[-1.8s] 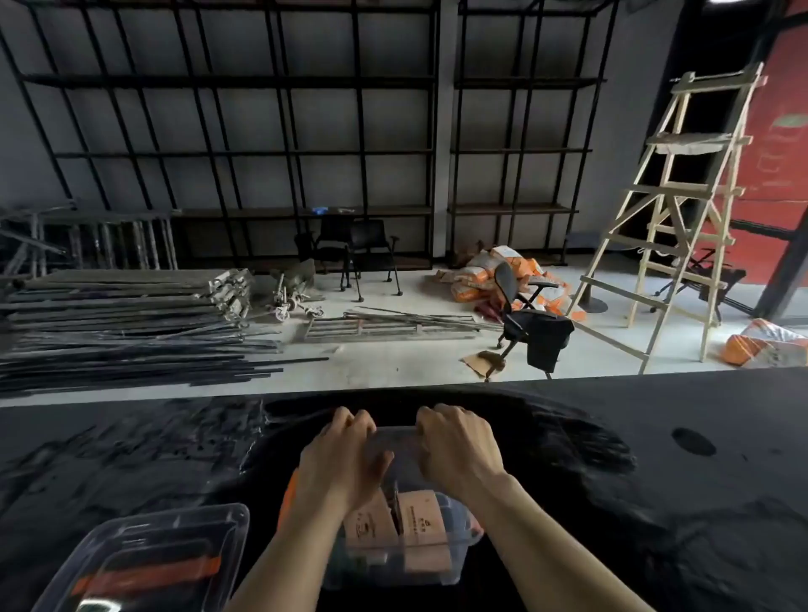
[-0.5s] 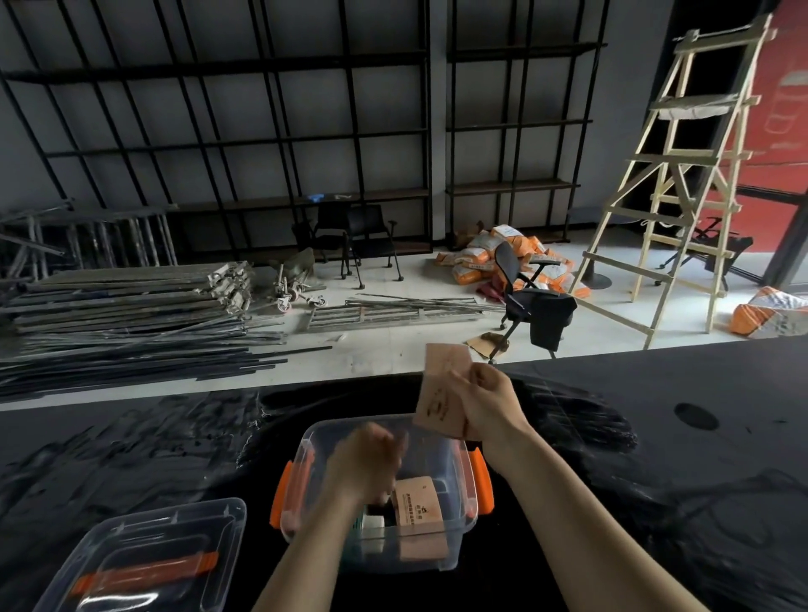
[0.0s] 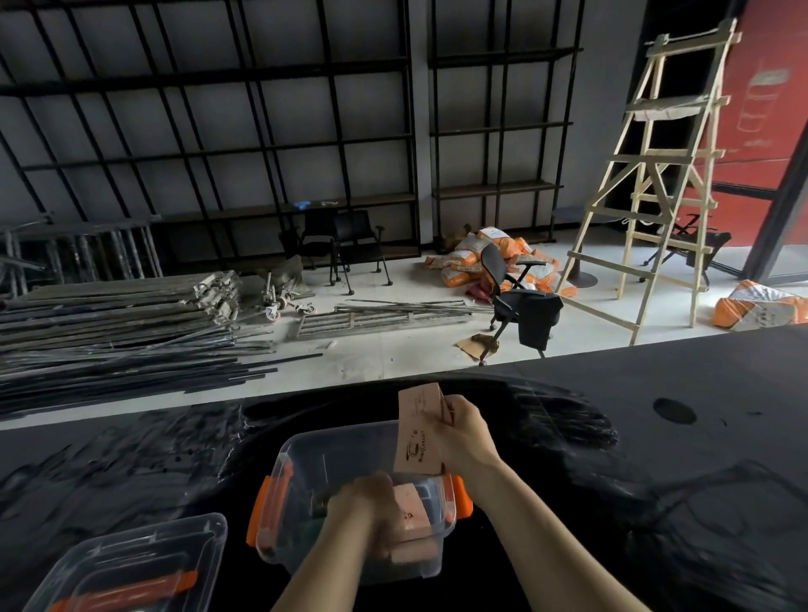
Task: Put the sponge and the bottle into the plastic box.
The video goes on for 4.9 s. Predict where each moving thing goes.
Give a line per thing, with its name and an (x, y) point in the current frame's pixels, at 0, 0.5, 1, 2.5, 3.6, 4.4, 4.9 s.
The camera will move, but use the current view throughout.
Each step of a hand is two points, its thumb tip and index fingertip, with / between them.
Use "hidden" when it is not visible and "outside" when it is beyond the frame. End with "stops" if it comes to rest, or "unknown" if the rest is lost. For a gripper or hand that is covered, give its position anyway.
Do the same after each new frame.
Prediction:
brown packaged sponge: (420, 429) (402, 418) (386, 395) (372, 390) (392, 500) (411, 514) (412, 518)
brown packaged sponge: (410, 520) (367, 429) (385, 402) (372, 397) hidden hidden hidden
left hand: (397, 522)/(385, 498) (356, 411)/(357, 413) (394, 395)/(405, 409) (341, 378)/(354, 380) (394, 475)/(404, 475) (398, 499)/(401, 488) unknown
right hand: (428, 413)/(430, 407) (406, 405)/(403, 410) (401, 399)/(386, 391) (418, 367)/(390, 396) (425, 438)/(436, 407) (425, 439)/(431, 401) (425, 435)/(431, 401)

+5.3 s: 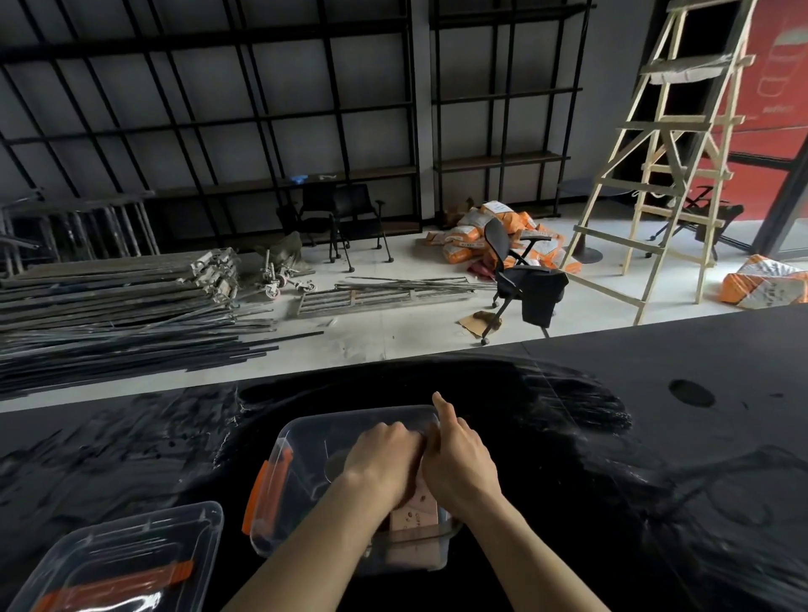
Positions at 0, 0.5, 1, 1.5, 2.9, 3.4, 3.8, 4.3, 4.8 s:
clear plastic box with orange latches: (355, 489) (356, 489) (358, 496) (365, 495) (368, 492) (371, 493) (369, 495) (374, 492) (357, 481)
clear plastic lid with orange handle: (116, 579) (116, 579) (116, 579) (116, 579) (116, 579) (116, 579) (116, 579) (116, 579) (118, 598)
brown packaged sponge: (418, 513) (419, 518) (401, 512) stops
green bottle with white cap: (310, 539) (310, 539) (310, 539) (310, 539) (328, 545) (332, 529) (322, 527) stops
glass jar with dark metal lid: (338, 469) (338, 469) (349, 502) (315, 481) (315, 481) (315, 481) (310, 479) (317, 473) (323, 470)

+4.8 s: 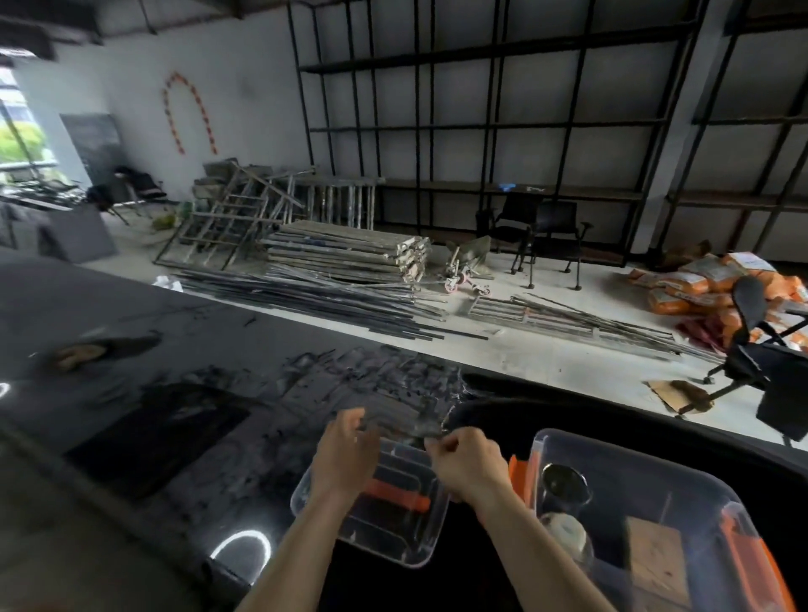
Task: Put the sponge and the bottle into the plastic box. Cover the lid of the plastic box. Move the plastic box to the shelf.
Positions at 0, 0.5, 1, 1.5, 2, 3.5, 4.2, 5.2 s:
clear plastic box with orange latches: (638, 536) (638, 536) (638, 536) (638, 536) (638, 536) (631, 520) (630, 511) outside
clear plastic lid with orange handle: (379, 495) (381, 481) (529, 357) (661, 375) (658, 410) (625, 488) (623, 478) outside
brown packaged sponge: (658, 564) (658, 564) (658, 564) (658, 564) (658, 564) (658, 564) (658, 564) outside
green bottle with white cap: (564, 545) (564, 545) (564, 545) (564, 545) (564, 545) (564, 545) (564, 545) outside
left hand: (373, 424)/(371, 421) (327, 449)/(314, 467) (443, 340)/(450, 333) (561, 368)/(564, 343) (571, 384)/(555, 363) (559, 444)/(532, 422) (560, 424)/(550, 415) outside
right hand: (430, 438)/(435, 455) (435, 468)/(441, 480) (636, 374)/(622, 355) outside (781, 417)/(792, 410) (705, 504)/(742, 505) (712, 486)/(740, 466) outside

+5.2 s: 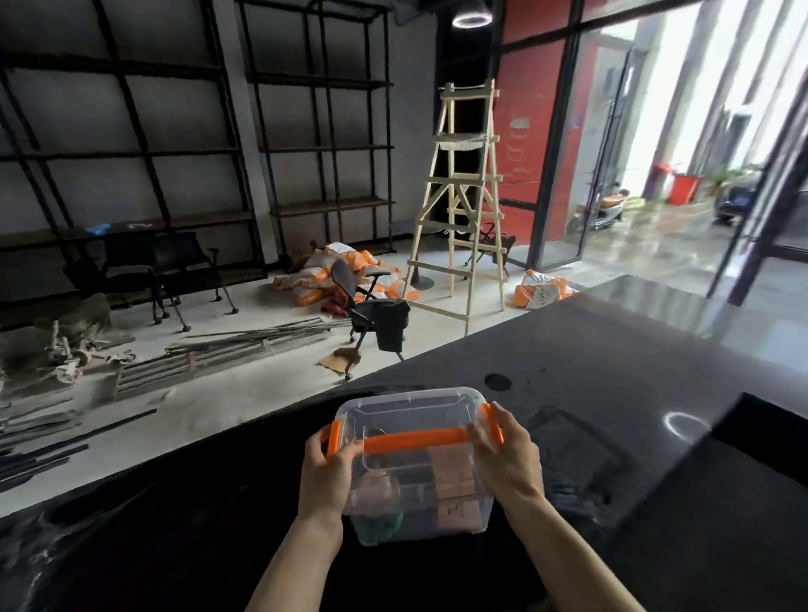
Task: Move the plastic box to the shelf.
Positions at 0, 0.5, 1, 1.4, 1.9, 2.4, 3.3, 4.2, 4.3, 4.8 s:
clear plastic box with orange latches: (414, 477) outside outside outside outside outside outside outside outside outside
clear plastic lid with orange handle: (414, 443) (752, 584) outside outside outside outside outside outside outside outside
brown packaged sponge: (456, 486) outside outside outside outside outside outside outside outside outside
green bottle with white cap: (376, 505) outside outside outside outside outside outside outside outside outside
left hand: (363, 434)/(339, 420) (649, 519)/(623, 480) outside outside outside outside outside outside outside outside
right hand: (471, 415)/(489, 399) outside outside unknown

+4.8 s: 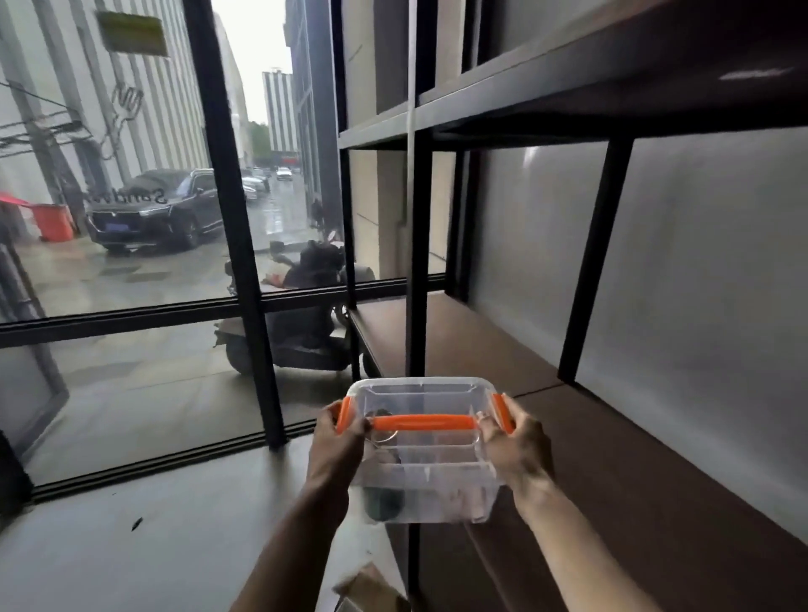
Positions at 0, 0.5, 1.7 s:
clear plastic box with orange latches: (424, 459) (572, 460) outside
clear plastic lid with orange handle: (423, 424) (582, 438) (663, 609)
brown packaged sponge: (460, 485) (597, 496) outside
green bottle with white cap: (383, 490) (527, 455) (603, 588)
glass jar with dark metal lid: (383, 433) (545, 420) (631, 561)
left hand: (369, 412)/(351, 402) (547, 402)/(539, 392) (596, 569)/(609, 520)
right hand: (481, 411)/(504, 390) (644, 455)/(692, 464) outside

